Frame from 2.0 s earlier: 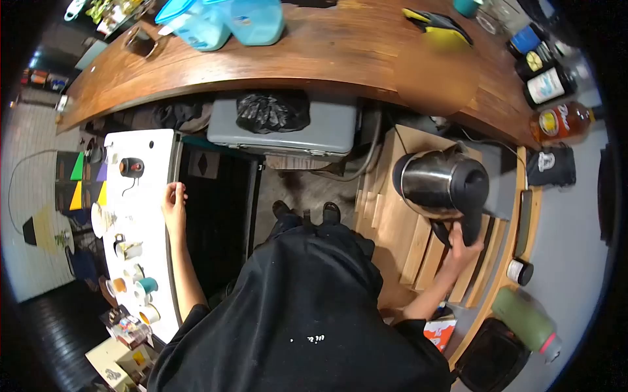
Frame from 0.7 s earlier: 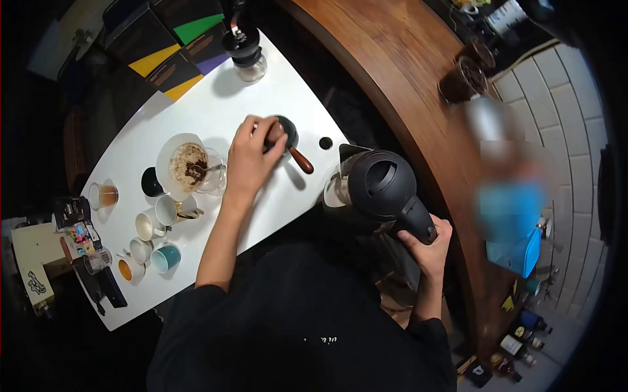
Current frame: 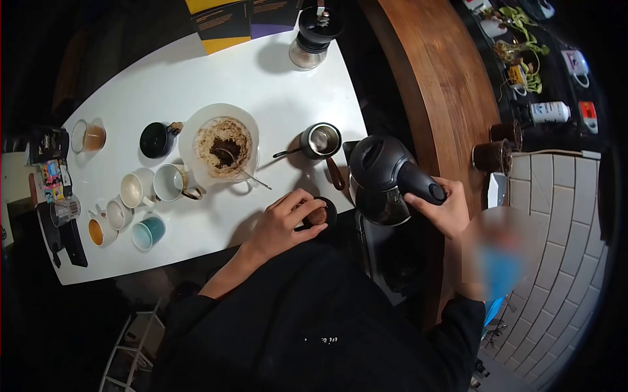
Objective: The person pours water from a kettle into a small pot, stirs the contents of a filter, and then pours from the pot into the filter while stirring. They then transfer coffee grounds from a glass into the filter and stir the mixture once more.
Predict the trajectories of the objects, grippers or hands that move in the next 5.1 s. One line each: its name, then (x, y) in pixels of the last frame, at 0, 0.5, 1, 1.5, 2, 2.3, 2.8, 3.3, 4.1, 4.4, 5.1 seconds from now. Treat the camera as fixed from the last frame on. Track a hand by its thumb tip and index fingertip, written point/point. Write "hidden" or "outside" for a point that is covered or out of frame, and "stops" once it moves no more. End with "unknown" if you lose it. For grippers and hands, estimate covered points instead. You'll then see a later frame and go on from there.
steel electric kettle with black handle: (383, 179) (382, 169) (377, 171) (375, 177) (376, 178) (375, 179) (374, 177) (373, 174) (373, 177) (377, 179) (416, 275)
small black lid with wooden knob: (319, 214) (310, 219) (307, 219) (310, 222) (309, 222) (307, 222) (304, 222) (299, 219) (303, 223) (311, 212) (330, 144)
left hand: (323, 225)/(322, 206) (316, 229)/(316, 208) (313, 230)/(314, 209) (316, 234)/(316, 214) (315, 235)/(316, 215) (314, 234)/(314, 214) (308, 234)/(311, 213) (304, 232)/(305, 211) (305, 235)/(307, 213) (312, 223)/(314, 204) (336, 149)/(335, 134)
right hand: (407, 197)/(418, 188) (396, 179)/(412, 173) (386, 176)/(406, 171) (386, 177)/(407, 177) (382, 174)/(403, 177) (381, 176)/(404, 179) (377, 169)/(402, 172) (374, 165)/(398, 170) (384, 177)/(401, 178) (394, 190)/(408, 192) (423, 311)/(427, 300)

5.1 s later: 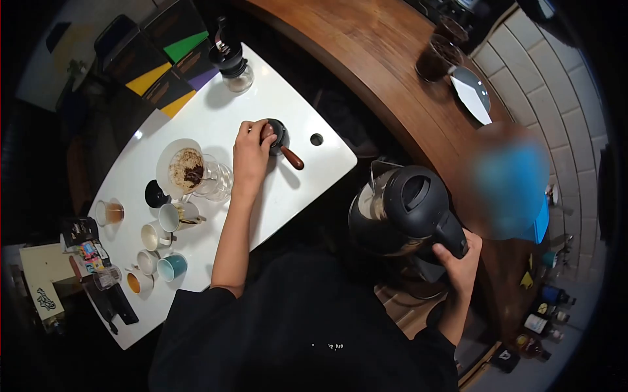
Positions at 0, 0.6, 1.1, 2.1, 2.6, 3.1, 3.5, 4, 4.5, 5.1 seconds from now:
steel electric kettle with black handle: (400, 210) (419, 240) (432, 278) (457, 326) (453, 326) (451, 325) (451, 325) (451, 325) hidden hidden
left hand: (273, 134)/(267, 123) (276, 137)/(270, 122) (398, 253)/(416, 247) (452, 330)/(462, 329) (456, 330)/(463, 329) (451, 328)/(459, 326) (462, 306)/(462, 303) (398, 297)/(400, 286) (212, 263)/(221, 267) (204, 251)/(211, 250)
right hand: (430, 249)/(435, 235) (445, 276)/(446, 267) (445, 314)/(442, 310) (455, 343)/(451, 342) (451, 344)/(448, 343) (450, 350)/(453, 351) (471, 352)/(476, 339) (405, 275)/(415, 256) (258, 251)/(254, 246) (284, 159)/(287, 160)

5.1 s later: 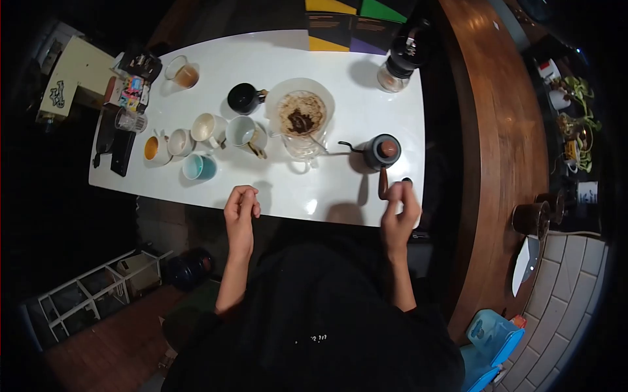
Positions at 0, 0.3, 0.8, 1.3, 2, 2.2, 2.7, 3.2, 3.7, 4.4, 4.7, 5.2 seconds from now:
glass carafe with paper coffee filter: (300, 115) (300, 115) (300, 115) (300, 115) (300, 115) (300, 115) (300, 115) (305, 120) (309, 130) (309, 127) (319, 133) (329, 145)
metal spoon: (314, 139) (314, 139) (305, 126) (308, 134) (294, 125) (303, 125) (307, 126) (305, 118) (308, 122) (310, 121) (321, 126) (330, 160)
left hand: (251, 190)/(257, 194) (272, 175)/(269, 171) (318, 160)/(324, 143) (316, 166)/(322, 142) (286, 133)/(289, 123) (297, 140)/(302, 128) (285, 165)/(241, 146) (316, 160)/(277, 137) (311, 167)/(298, 144) (318, 154)/(311, 137) (324, 162)/(313, 134) (326, 185)/(328, 155)
right hand: (388, 188)/(387, 189) (384, 174)/(372, 179) (388, 171)/(382, 187) (386, 168)/(379, 185) (397, 162)/(402, 159) (325, 149)/(323, 123) (322, 147)/(311, 133) (326, 128)/(309, 116) (327, 131)/(313, 119) (329, 135)/(315, 121) (337, 147)/(329, 131) (335, 178)/(336, 165)

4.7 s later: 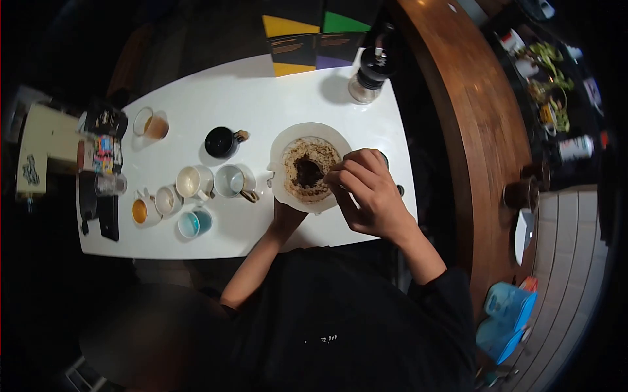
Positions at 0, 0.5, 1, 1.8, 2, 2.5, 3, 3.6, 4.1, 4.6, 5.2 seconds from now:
glass carafe with paper coffee filter: (309, 168) (326, 183) (412, 201) (493, 191) (500, 190) (505, 178) (501, 168) (486, 173) (479, 183) (473, 174) (476, 181)
metal spoon: (320, 173) (343, 215) (455, 248) (534, 225) (540, 221) (552, 217) (549, 211) (556, 235) (530, 224) stops
left hand: (319, 194)/(303, 170) (330, 220)/(326, 192) (387, 235)/(397, 204) (466, 213)/(485, 180) (472, 211)/(490, 178) (480, 205)/(497, 170) (479, 198)/(491, 163) (459, 198)/(477, 152) (457, 208)/(474, 172) (448, 189)/(465, 149) (457, 196)/(473, 159)
right hand: (339, 190)/(330, 179) (350, 228)/(352, 220) (463, 252)/(460, 249) (544, 223)/(536, 220) (551, 221)/(544, 219) (562, 226)/(559, 220) (549, 218)/(549, 215) (554, 249)/(556, 246) (521, 248)/(527, 242) (525, 244)/(530, 238) (524, 248)/(528, 242)

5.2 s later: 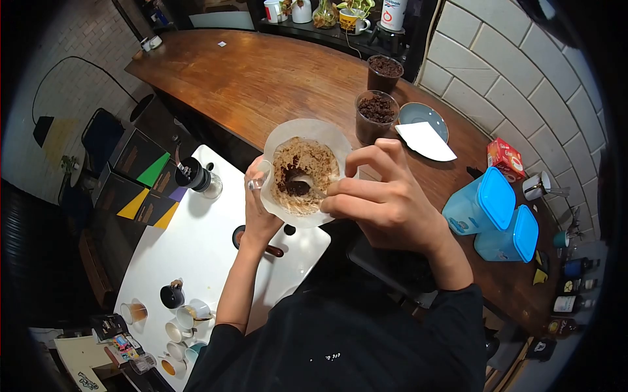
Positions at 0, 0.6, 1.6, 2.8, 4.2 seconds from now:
glass carafe with paper coffee filter: (304, 173) hidden (310, 176) (312, 157) (301, 188)
metal spoon: (315, 186) (319, 185) (321, 181) (357, 138) (304, 203)
right hand: (343, 210)/(331, 208) (347, 214)/(334, 206) (338, 217)/(332, 204) (383, 124)/(370, 130) (332, 233)/(319, 217)

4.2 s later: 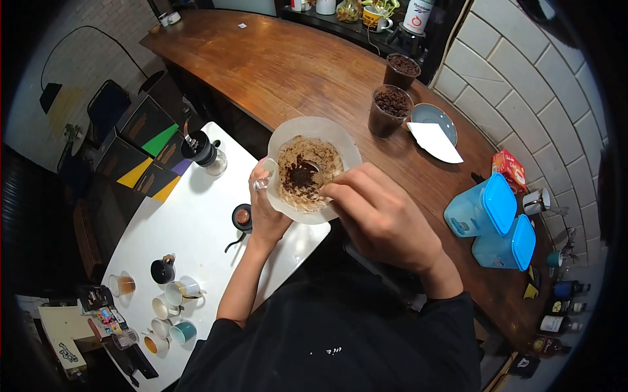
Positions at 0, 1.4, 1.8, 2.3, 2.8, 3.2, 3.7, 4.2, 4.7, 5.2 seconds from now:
glass carafe with paper coffee filter: (309, 171) (306, 196) (307, 201) (309, 197) (310, 202) (312, 197) (311, 196) (316, 183) (317, 169) (318, 172)
metal spoon: (320, 176) (314, 205) (315, 206) (317, 209) (320, 214) (323, 217) (333, 213) (357, 198) (426, 118) (410, 106)
left hand: (299, 204)/(274, 175) (301, 204)/(272, 178) (295, 202)/(280, 190) (303, 215)/(272, 184) (298, 210)/(277, 195) (297, 212)/(272, 186) (294, 211)/(274, 193) (308, 209)/(281, 182) (317, 208)/(283, 176) (323, 212)/(304, 186)
right hand: (344, 210)/(334, 191) (325, 224)/(324, 208) (323, 228)/(323, 213) (324, 241)/(322, 226) (326, 238)/(328, 221) (330, 250)/(327, 230) (346, 240)/(340, 228) (376, 214)/(370, 203) (453, 118)/(437, 119) (420, 132)/(413, 114)

